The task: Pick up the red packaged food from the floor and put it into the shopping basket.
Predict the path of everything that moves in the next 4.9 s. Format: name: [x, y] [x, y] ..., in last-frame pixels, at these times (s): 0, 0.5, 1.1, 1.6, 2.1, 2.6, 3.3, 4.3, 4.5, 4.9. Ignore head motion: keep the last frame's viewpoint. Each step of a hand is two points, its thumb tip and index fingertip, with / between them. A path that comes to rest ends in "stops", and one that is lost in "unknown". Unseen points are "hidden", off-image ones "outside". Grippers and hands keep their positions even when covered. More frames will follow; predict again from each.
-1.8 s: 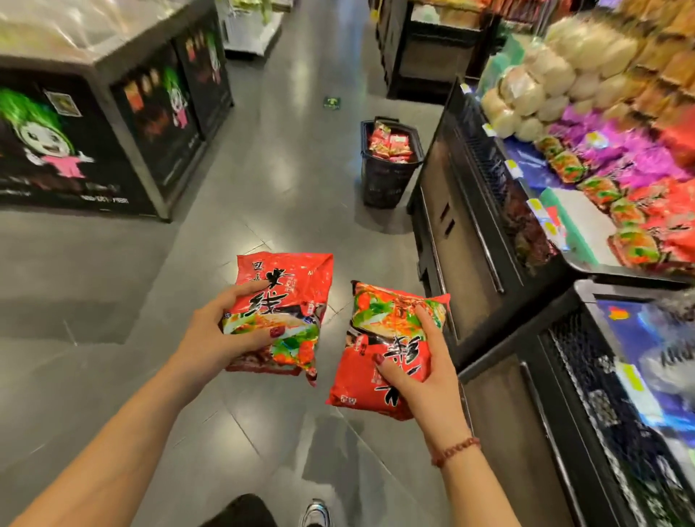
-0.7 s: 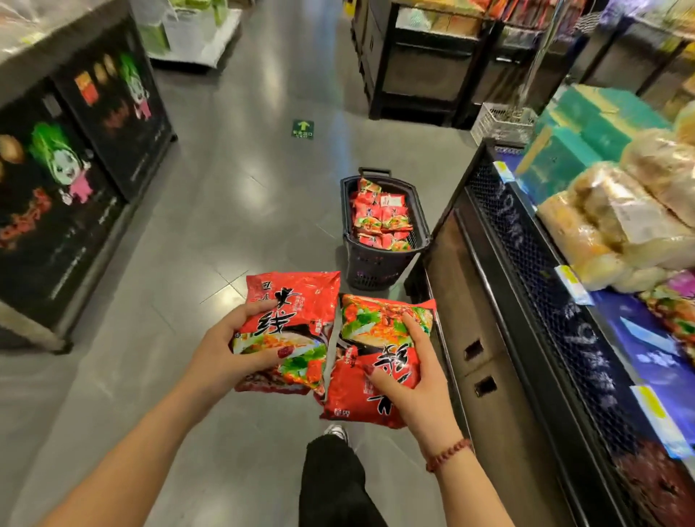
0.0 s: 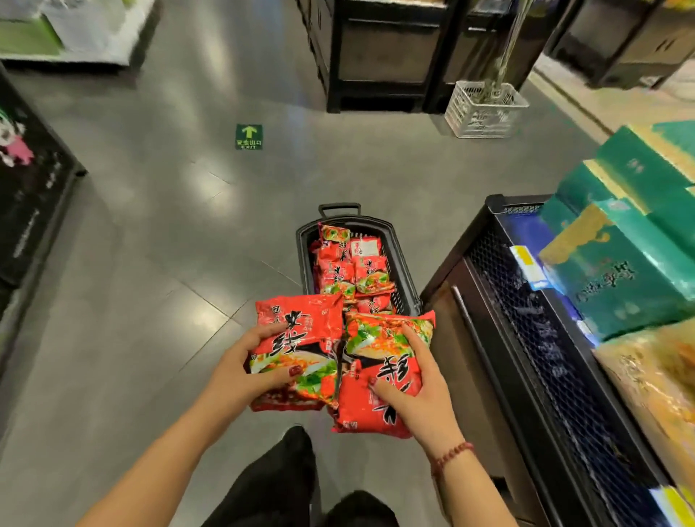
red noodle packet: [298, 352] [337, 272] [344, 302] [341, 306] [347, 285] hidden hidden hidden hidden hidden
red noodle packet: [382, 373] [389, 273] [381, 305] [381, 306] [380, 288] hidden hidden hidden hidden hidden
left hand: [305, 375]/[287, 325] [338, 284]/[332, 262] [352, 319]/[345, 300] [355, 327]/[350, 296] [350, 305]/[354, 283] [427, 297]/[448, 283] unknown
right hand: [372, 384]/[401, 327] [380, 281]/[396, 251] [375, 316]/[382, 295] [368, 320]/[372, 297] [381, 296]/[391, 282] [458, 330]/[499, 318] unknown

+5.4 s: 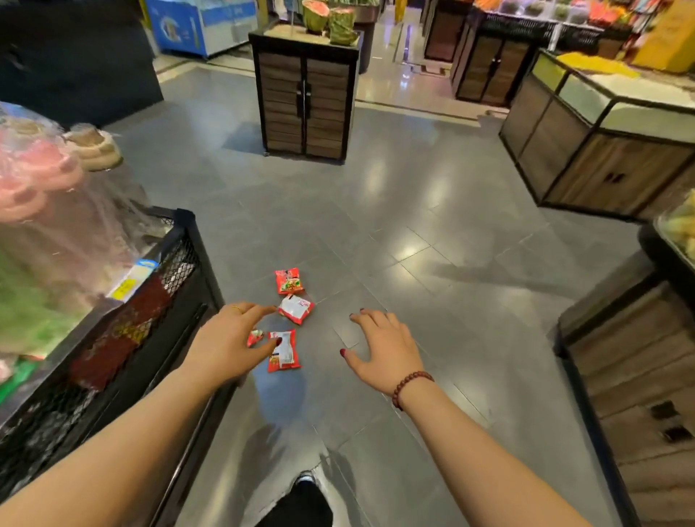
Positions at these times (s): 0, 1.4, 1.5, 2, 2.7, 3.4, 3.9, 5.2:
red noodle packet with white back label: [283, 350] [283, 350] [283, 350] [283, 350] [285, 343] [275, 264] [349, 285] hidden
red noodle packet with white back label: [295, 309] [295, 309] [295, 309] [295, 309] [297, 311] [283, 237] [317, 256] hidden
left hand: [279, 340]/[273, 317] [277, 230]/[265, 241] [277, 240]/[265, 254] [294, 326]/[274, 329] [292, 340]/[274, 345] [284, 256]/[260, 268] [354, 268]/[350, 300] unknown
right hand: [342, 347]/[349, 313] [303, 209]/[295, 205] [299, 219]/[291, 216] [304, 288]/[296, 286] [302, 312]/[289, 305] [292, 238]/[270, 227] [323, 250]/[296, 253] unknown

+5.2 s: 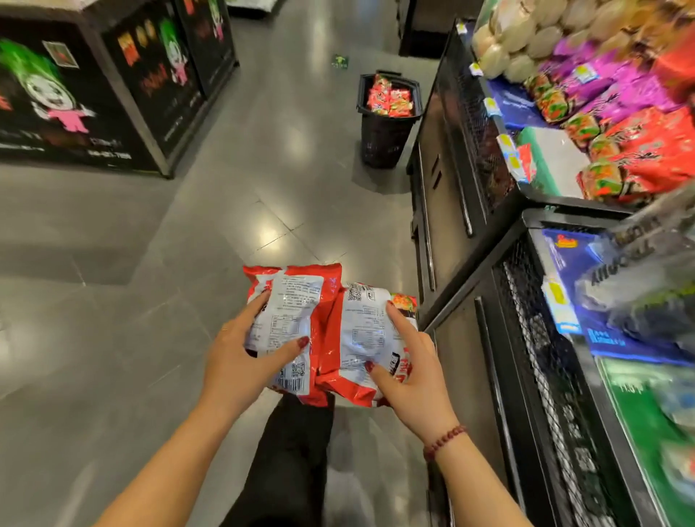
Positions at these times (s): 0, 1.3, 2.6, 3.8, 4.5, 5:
red noodle packet with white back label: [293, 328] [366, 33] [383, 38] [388, 47] outside hidden
red noodle packet with white back label: [367, 342] [392, 29] [399, 33] [400, 47] [402, 6] hidden
left hand: [304, 341]/[270, 288] [367, 51]/[353, 41] [383, 57]/[376, 55] [385, 73]/[388, 77] [417, 36]/[428, 46] [404, 76]/[419, 84]
right hand: [371, 363]/[389, 308] [394, 62]/[399, 37] [398, 62]/[403, 51] [396, 80]/[405, 78] [409, 51]/[421, 59] [377, 85]/[381, 98]

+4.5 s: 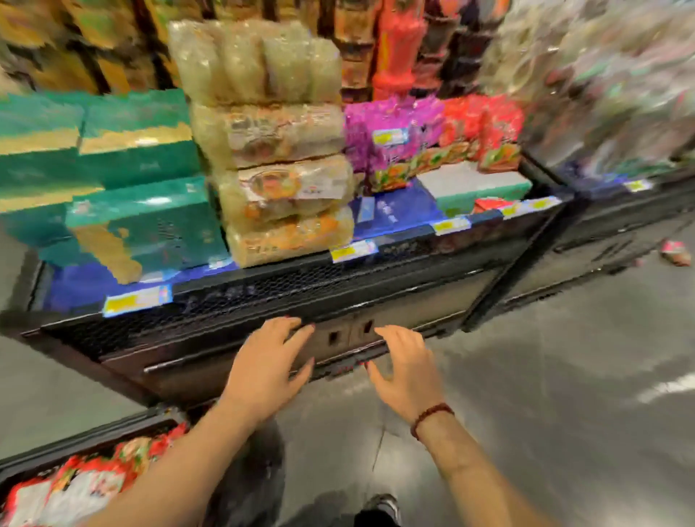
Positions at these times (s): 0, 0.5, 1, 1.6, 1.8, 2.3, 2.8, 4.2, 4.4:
left hand: [310, 363]/[308, 337] [581, 306]/[579, 282] outside/[688, 237] outside outside outside outside [690, 214]/[676, 215] [665, 236]/[650, 238]
right hand: [369, 365]/[374, 337] [641, 337]/[650, 322] outside outside outside outside outside outside outside/[688, 231]

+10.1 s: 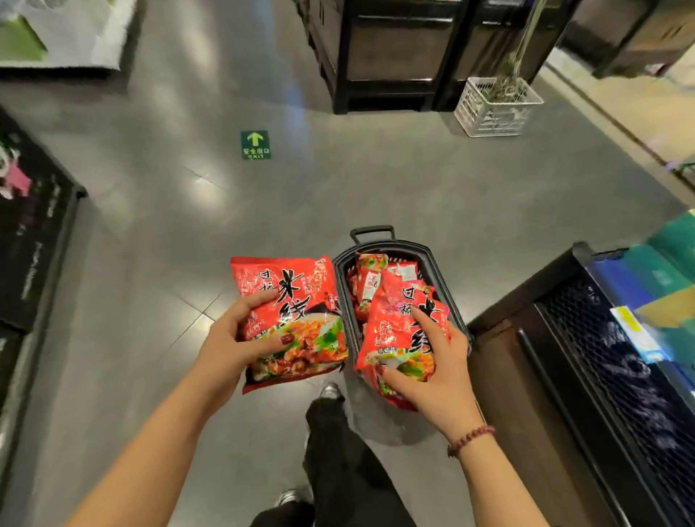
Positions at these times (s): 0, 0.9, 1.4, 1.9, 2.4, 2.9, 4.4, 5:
red noodle packet: [290, 319] [413, 141] [444, 171] [426, 242] [411, 269] [408, 274] [400, 281] [400, 281]
red noodle packet: [402, 337] [451, 186] [432, 211] [372, 275] [364, 284] [361, 289] [350, 293] [350, 293]
black shopping basket: [396, 315] [396, 315] [396, 315] [396, 315] [396, 315] [396, 315] [378, 317] [384, 376]
left hand: [287, 348]/[279, 293] [403, 147]/[417, 130] [430, 163]/[455, 166] [415, 231]/[436, 242] [400, 256]/[422, 276] [389, 266]/[402, 286] [434, 304]/[447, 316] [461, 363]/[481, 380]
right hand: [381, 369]/[413, 309] [428, 183]/[464, 166] [415, 189]/[451, 205] [379, 251]/[384, 280] [380, 263]/[373, 289] [382, 269]/[379, 293] [345, 328]/[337, 347] [339, 396]/[327, 426]

